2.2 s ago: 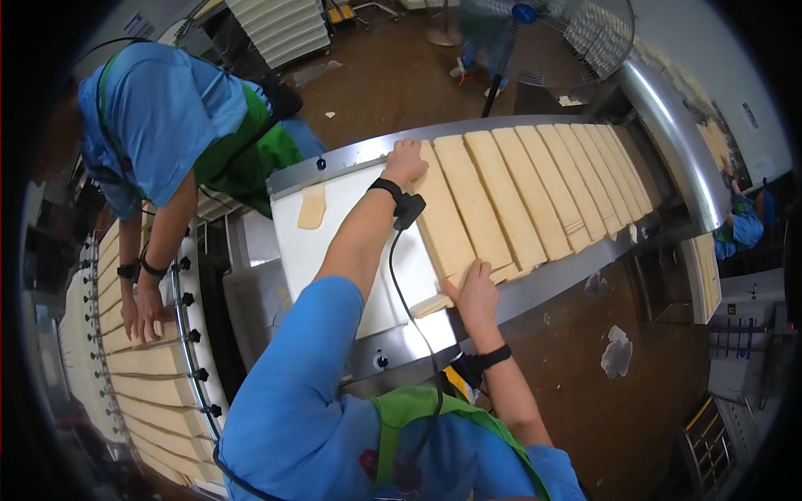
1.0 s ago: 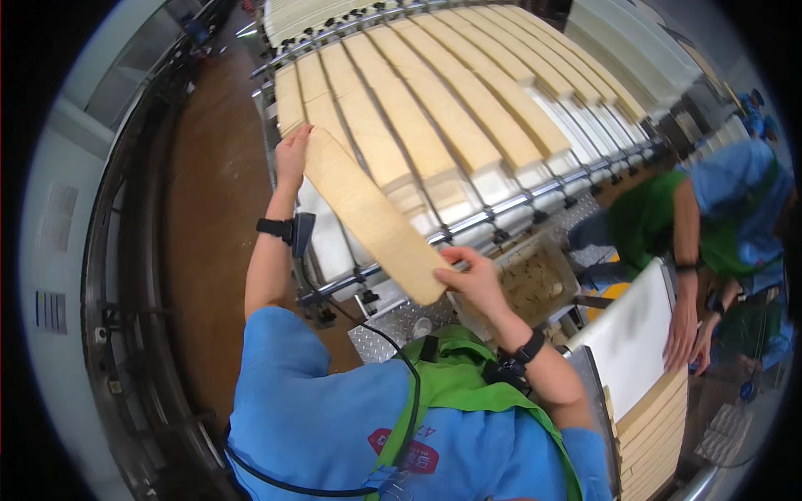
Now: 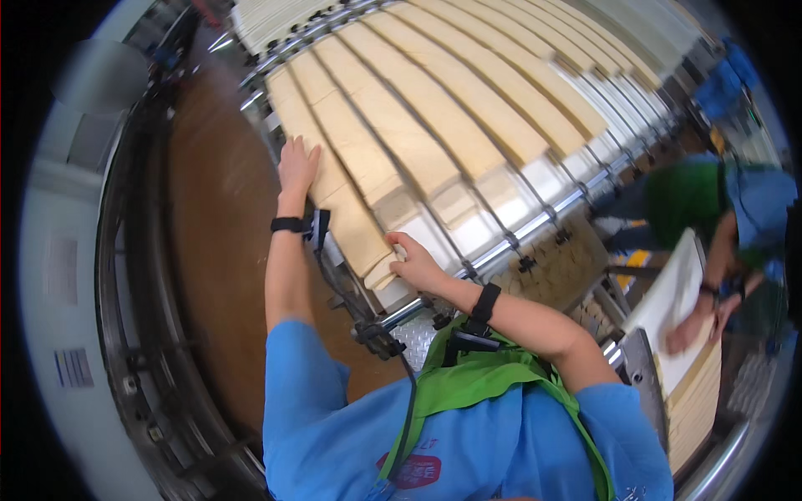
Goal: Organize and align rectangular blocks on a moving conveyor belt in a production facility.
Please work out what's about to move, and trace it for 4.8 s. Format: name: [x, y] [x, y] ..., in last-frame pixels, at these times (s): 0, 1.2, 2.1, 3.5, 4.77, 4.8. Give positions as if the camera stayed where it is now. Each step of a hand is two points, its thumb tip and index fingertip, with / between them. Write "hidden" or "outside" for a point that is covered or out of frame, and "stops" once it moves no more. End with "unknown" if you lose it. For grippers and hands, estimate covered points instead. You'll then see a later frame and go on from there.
long pale dough block: [346, 215] hidden [320, 176] stops
long pale dough block: hidden [687, 354] [669, 326] [412, 252] [434, 230] [435, 231]
small dough end offcut: hidden hidden hidden [470, 326] [599, 274] [599, 274]
left hand: [318, 150]/[303, 142] [698, 330]/[706, 319] [673, 297]/[676, 273] [370, 191]/[357, 177] [426, 299]/[382, 255] [427, 298]/[383, 253]
right hand: [395, 263]/[387, 237] [662, 381]/[667, 395] [658, 376]/[677, 365] [484, 310]/[478, 288] [594, 289]/[603, 268] [602, 297]/[609, 278]

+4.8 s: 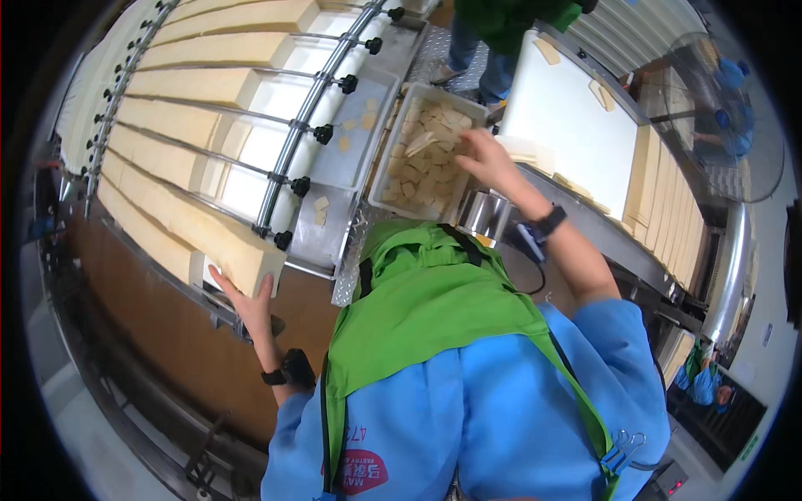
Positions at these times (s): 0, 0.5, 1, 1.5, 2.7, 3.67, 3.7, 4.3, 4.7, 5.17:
left hand: [267, 280]/[211, 271] [269, 274]/[211, 267] [276, 274]/[213, 267] [277, 273]/[211, 266] [271, 277]/[210, 267] [258, 271]/[210, 265] stops
right hand: [450, 164]/[449, 139] [479, 192]/[469, 183] [489, 190]/[477, 181] [493, 189]/[480, 179] [496, 192]/[485, 182] [483, 196]/[476, 187] [481, 196]/[475, 187] [479, 198]/[475, 191] [484, 197]/[478, 189] [487, 198]/[480, 189]

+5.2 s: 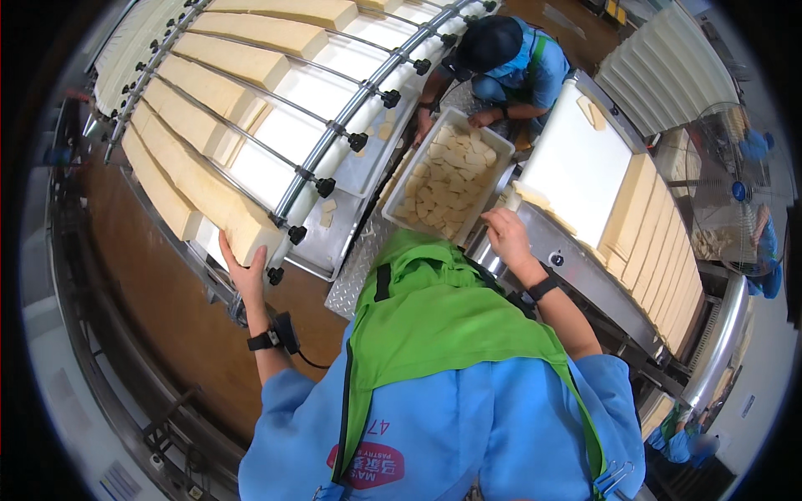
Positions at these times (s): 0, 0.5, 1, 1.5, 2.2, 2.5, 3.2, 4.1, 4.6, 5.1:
long pale dough block: [217, 200] [217, 200] [216, 199] [215, 200] [209, 184] [198, 182] [194, 181] [203, 186] stops
long pale dough block: [628, 210] [628, 210] [628, 210] [628, 210] [628, 210] [628, 210] [628, 210] [628, 210] [629, 194] [616, 192]
left hand: [262, 247]/[223, 231] [263, 247]/[224, 232] [262, 246]/[224, 232] [260, 246]/[225, 234] [269, 232]/[263, 219] [268, 230]/[249, 213] [270, 229]/[252, 209] [254, 223]/[233, 206] [372, 146]/[378, 122] [612, 145]/[620, 132]
right hand: [492, 226]/[486, 217] [494, 228]/[488, 219] [495, 228]/[490, 219] [496, 230]/[491, 221] [482, 229]/[481, 221] [479, 229]/[478, 223] [480, 228]/[480, 220] [481, 229]/[480, 220] [577, 238]/[603, 239] [567, 220]/[599, 225]

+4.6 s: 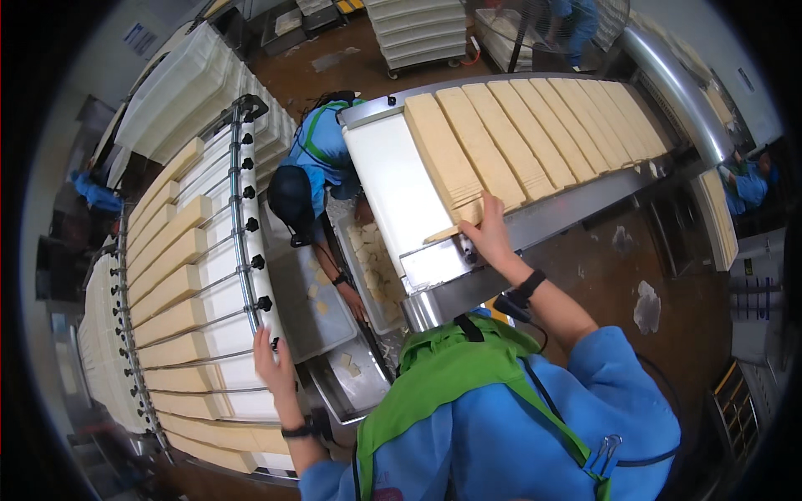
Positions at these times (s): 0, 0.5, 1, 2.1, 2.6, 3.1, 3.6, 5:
long pale dough block: [444, 155] [447, 157] [409, 162] [251, 414] [242, 413] [222, 408] [226, 407] [231, 410]
long pale dough block: [481, 148] [481, 148] [481, 148] [481, 148] [481, 148] [481, 148] [450, 157] [430, 164]
small dough end offcut: hidden hidden hidden [309, 402] [294, 398] [325, 306] hidden hidden
left hand: [283, 340]/[270, 326] [419, 121]/[412, 105] [377, 142]/[362, 139] [224, 401]/[223, 404] [235, 406]/[222, 400] [278, 404]/[271, 398] [273, 400]/[266, 405] [402, 127]/[393, 117]
right hand: [469, 221]/[488, 193] [447, 221]/[474, 187] [453, 218]/[468, 178] [294, 397]/[279, 386] [282, 391]/[263, 378] [329, 289]/[319, 266] [463, 217]/[471, 197] [453, 228]/[467, 198]

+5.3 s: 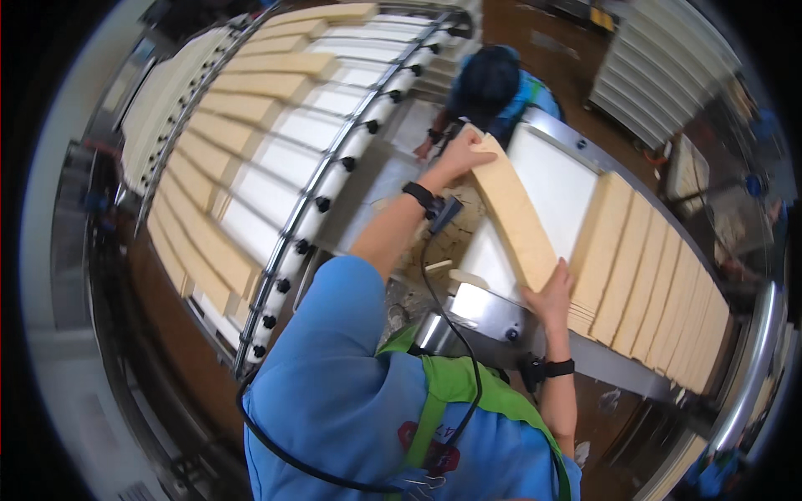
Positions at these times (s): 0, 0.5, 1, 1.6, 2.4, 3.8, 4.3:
long pale dough block: [515, 213] [291, 229] [265, 232] [231, 218] stops
long pale dough block: [599, 250] [599, 250] [599, 250] [599, 250] [568, 236] [258, 195] [248, 184]
long pale dough block: [623, 269] [623, 269] [623, 269] [623, 269] [623, 269] [623, 269] [573, 239]
small dough end offcut: hidden [345, 262] [292, 267] [321, 232] hidden hidden hidden
small dough end offcut: hidden hidden hidden hidden hidden [310, 214] [453, 251]
left hand: [490, 156]/[475, 142] [226, 191]/[235, 189] [217, 205]/[212, 200] [273, 252]/[277, 229] [587, 177]/[590, 163] [264, 163]/[248, 148] [414, 180]/[418, 156]
right hand: [526, 286]/[564, 259] [336, 250]/[348, 215] [287, 241]/[292, 215] [327, 226]/[336, 201] [525, 292]/[561, 288] [309, 203]/[313, 178] [514, 277]/[543, 273]

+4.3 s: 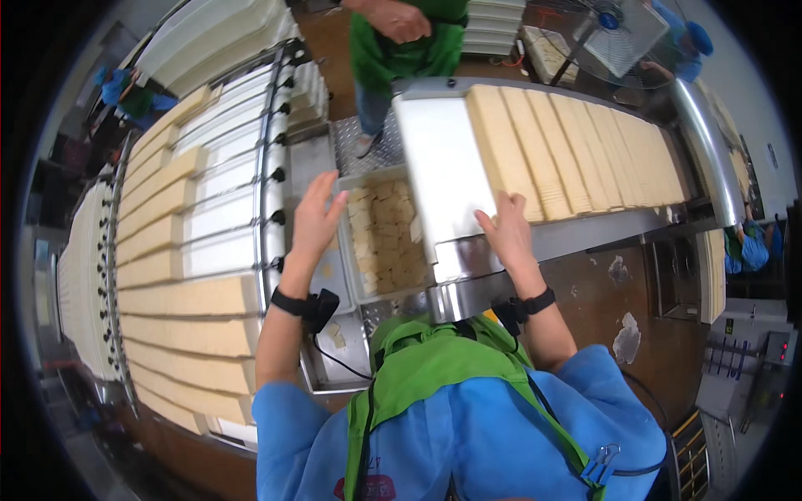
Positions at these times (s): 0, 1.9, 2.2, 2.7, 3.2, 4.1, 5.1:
long pale dough block: [503, 154] [217, 244] [202, 258] stops
long pale dough block: [536, 154] [536, 154] [536, 154] [512, 155] [471, 160] [206, 213] [206, 212]
long pale dough block: [561, 153] [561, 153] [561, 153] [561, 153] [561, 153] [561, 153] [508, 156]
small dough end offcut: hidden [277, 230] [378, 215] hidden hidden hidden hidden
left hand: [347, 190]/[338, 169] [240, 214]/[220, 204] [256, 233]/[239, 212] [480, 109]/[479, 95] [426, 125]/[411, 113] [231, 177]/[203, 167] [483, 108]/[479, 95]
right hand: [478, 214]/[499, 196] [275, 231]/[266, 212] [431, 202]/[447, 175] [505, 220]/[529, 207] [500, 224]/[521, 191] [279, 185]/[272, 167] [505, 222]/[534, 203]

